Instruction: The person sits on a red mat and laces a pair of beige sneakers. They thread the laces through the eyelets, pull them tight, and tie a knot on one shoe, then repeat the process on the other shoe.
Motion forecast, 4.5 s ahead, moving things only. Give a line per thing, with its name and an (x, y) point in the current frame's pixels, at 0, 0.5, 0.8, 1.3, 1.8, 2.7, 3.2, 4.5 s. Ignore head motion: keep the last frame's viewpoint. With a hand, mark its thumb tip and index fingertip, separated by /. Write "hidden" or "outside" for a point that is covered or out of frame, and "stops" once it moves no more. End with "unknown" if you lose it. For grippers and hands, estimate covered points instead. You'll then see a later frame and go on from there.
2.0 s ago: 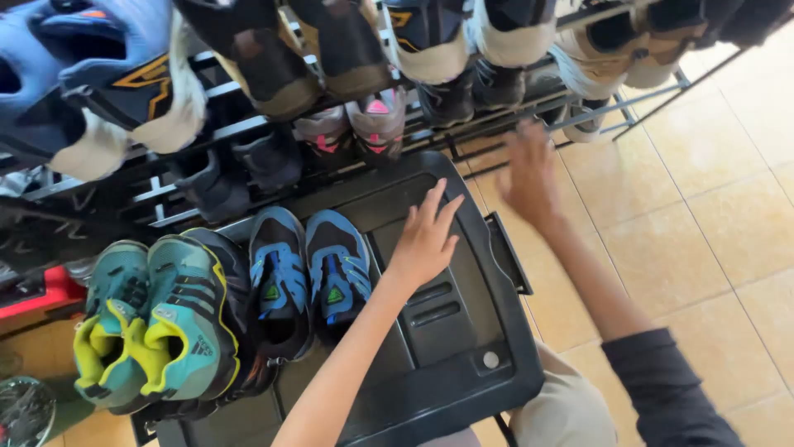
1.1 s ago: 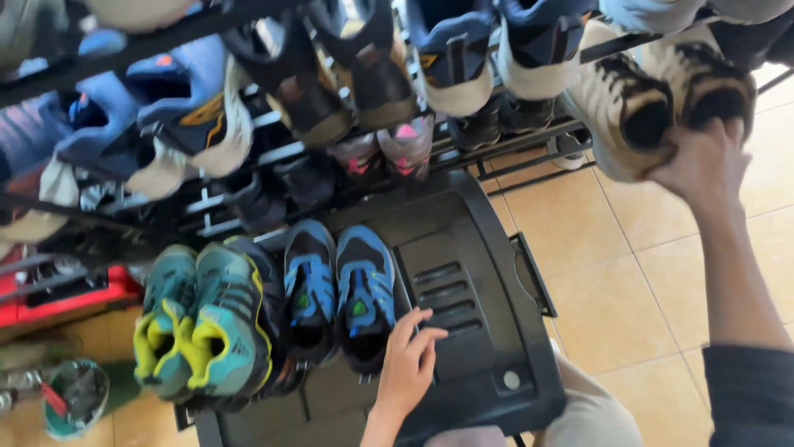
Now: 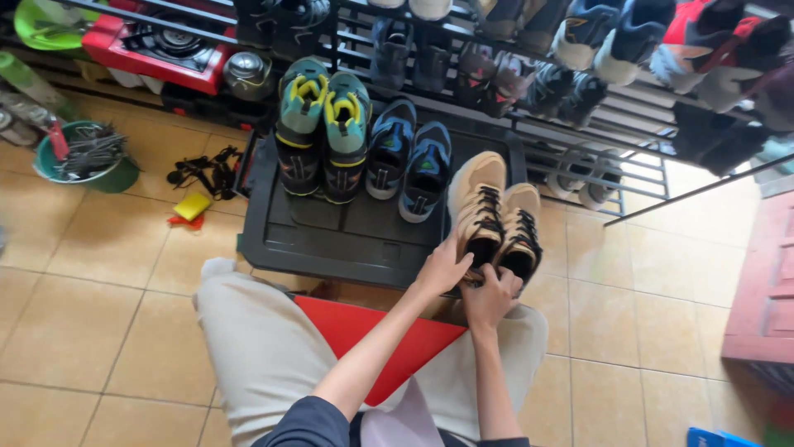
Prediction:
beige sneaker with black laces: (520, 236) (498, 254) (492, 282) (485, 280) (490, 292) (490, 292) (490, 292) (411, 285)
beige sneaker with black laces: (476, 214) (448, 240) (438, 263) (425, 265) (430, 264) (454, 258) (454, 261) (361, 254)
blue and black sneaker: (390, 149) (390, 149) (390, 149) (390, 149) (365, 174) (478, 162) (473, 172) (459, 189)
blue and black sneaker: (426, 170) (426, 170) (426, 170) (426, 170) (409, 182) (532, 172) (524, 173) (508, 194)
left hand: (472, 256)/(458, 226) (445, 290)/(430, 258) (437, 314)/(417, 279) (414, 313)/(407, 285) (343, 295)/(340, 269) (479, 333)/(477, 282) (465, 333)/(464, 284) (366, 315)/(370, 297)
right hand: (466, 276)/(481, 275) (446, 308)/(461, 302) (441, 344)/(452, 324) (431, 300)/(440, 277) (360, 233)/(373, 201) (496, 221)/(500, 195) (497, 217)/(499, 194) (429, 305)/(432, 275)

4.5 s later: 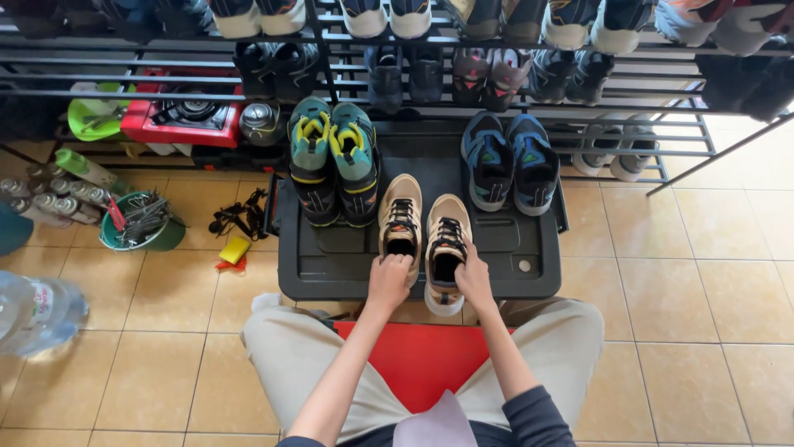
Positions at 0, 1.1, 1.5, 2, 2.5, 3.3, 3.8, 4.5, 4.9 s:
beige sneaker with black laces: (447, 248) (437, 265) (440, 260) (444, 258) (440, 270) (438, 313) (436, 322) (442, 327) (441, 327)
beige sneaker with black laces: (399, 223) (398, 240) stops
left hand: (407, 279)/(410, 263) outside (428, 315)/(433, 311) (440, 282)/(442, 274) (423, 274)/(428, 257) (423, 315)/(430, 298) (421, 315)/(426, 301) (426, 310)/(432, 302) (439, 307)/(434, 301)
right hand: (464, 266)/(465, 240) (471, 225)/(466, 217) (449, 277)/(447, 267) (466, 266)/(470, 254) (461, 275)/(456, 260) (459, 314)/(455, 301) (452, 333)/(448, 293) (464, 336)/(465, 311) (462, 338)/(462, 314)

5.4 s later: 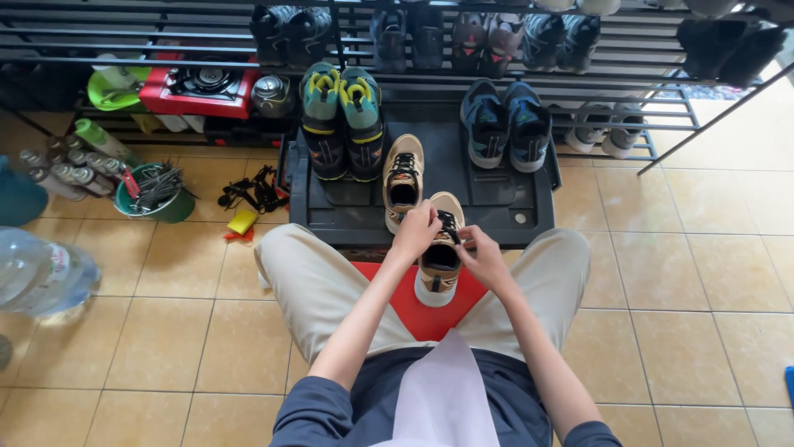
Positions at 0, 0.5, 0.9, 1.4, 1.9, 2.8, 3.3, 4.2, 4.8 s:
left hand: (437, 219)/(433, 219) (428, 215)/(427, 217) (425, 186)/(424, 185) (446, 209)/(442, 191) (583, 324)/(568, 309) (541, 371)/(549, 369) (432, 230)/(431, 224) (435, 226)/(439, 212) (432, 224)/(434, 221)
right hand: (456, 247)/(457, 233) (442, 232)/(442, 224) (436, 231)/(434, 225) (443, 207)/(441, 198) (480, 141)/(482, 137) (445, 135)/(434, 130) (446, 226)/(442, 223) (445, 230)/(443, 221) (457, 212)/(454, 206)

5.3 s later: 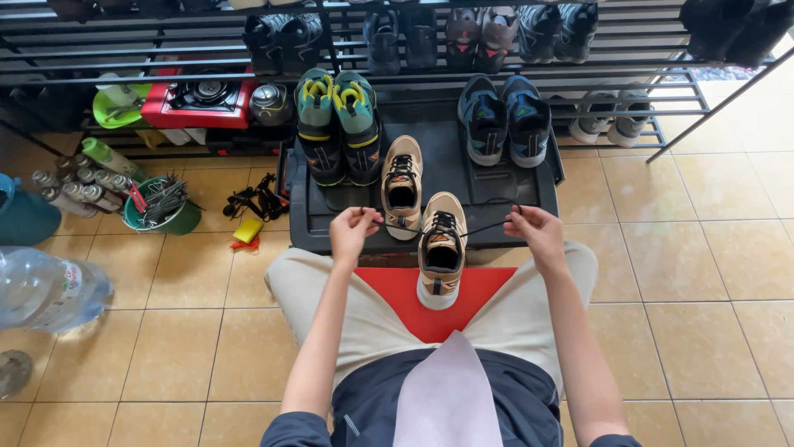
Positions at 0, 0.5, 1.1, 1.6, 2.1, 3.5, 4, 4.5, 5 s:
beige sneaker with black laces: (442, 248) (442, 250) (448, 199) (434, 139) (432, 139) (460, 149) (484, 200) (485, 193) (443, 166)
left hand: (373, 209)/(373, 209) (409, 241)/(397, 243) (451, 227)/(433, 203) (431, 193)/(408, 161) (438, 199)/(409, 156) (444, 225)/(429, 171) (457, 262)/(453, 190) (446, 255)/(449, 202) (425, 228)/(421, 179)
right hand: (513, 215)/(513, 207) (439, 237)/(466, 221) (468, 237)/(470, 189) (456, 199)/(465, 146) (445, 201)/(462, 184) (439, 207)/(421, 205) (460, 221)/(444, 220) (503, 250)/(487, 252) (442, 223)/(425, 228)

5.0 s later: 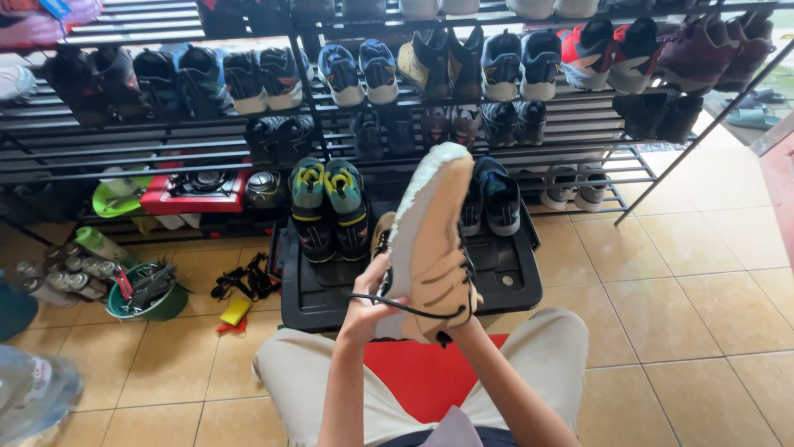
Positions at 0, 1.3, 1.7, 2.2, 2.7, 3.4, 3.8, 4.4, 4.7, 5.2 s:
beige sneaker with black laces: (428, 242) (480, 273) (457, 243) (409, 248) (433, 281) (447, 294) (447, 307) (452, 314) (449, 309) (488, 203)
left hand: (415, 301)/(409, 256) (434, 321)/(435, 239) (417, 292)/(410, 224) (390, 257)/(396, 263) (400, 272)/(396, 277) (421, 314)/(418, 307) (417, 322)/(408, 301) (411, 331)/(416, 320) (392, 331)/(398, 305) (407, 263)/(422, 259)
right hand: (431, 294)/(416, 300) (421, 322)/(408, 314) (442, 320)/(432, 318) (445, 262)/(460, 263) (447, 263)/(455, 267) (442, 295)/(450, 292) (439, 310)/(445, 304) (466, 284)/(489, 284) (474, 270)/(493, 270) (565, 226)/(581, 231)

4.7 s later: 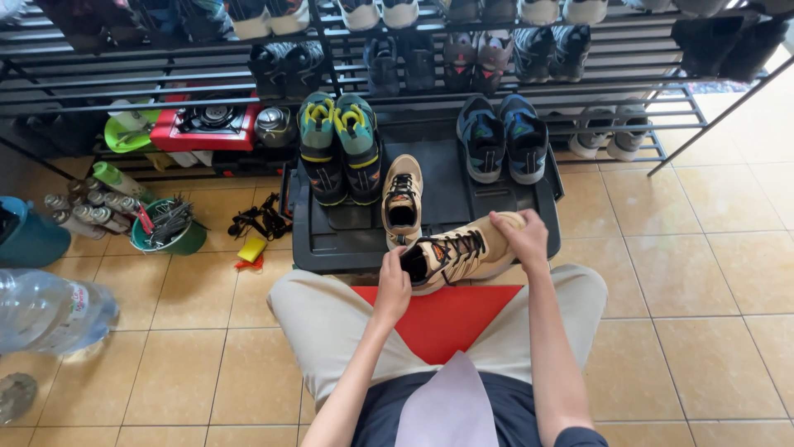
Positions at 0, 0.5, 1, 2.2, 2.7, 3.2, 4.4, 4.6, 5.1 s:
beige sneaker with black laces: (459, 255) (509, 139) (382, 146) (440, 215) (450, 225) (435, 231) (423, 237) (421, 237) (425, 253)
left hand: (399, 274)/(407, 249) (416, 205)/(432, 200) (362, 198)/(379, 172) (411, 191)/(383, 187) (422, 208)/(449, 210) (417, 190)/(394, 196) (418, 215)/(376, 203) (418, 217)/(378, 200) (418, 233)/(389, 205)
right hand: (488, 215)/(509, 216) (596, 167)/(613, 174) (473, 201)/(467, 193) (466, 187)/(446, 189) (465, 199)/(482, 180) (451, 207)/(448, 201) (462, 228)/(461, 226) (471, 228)/(466, 227) (455, 252)/(450, 244)

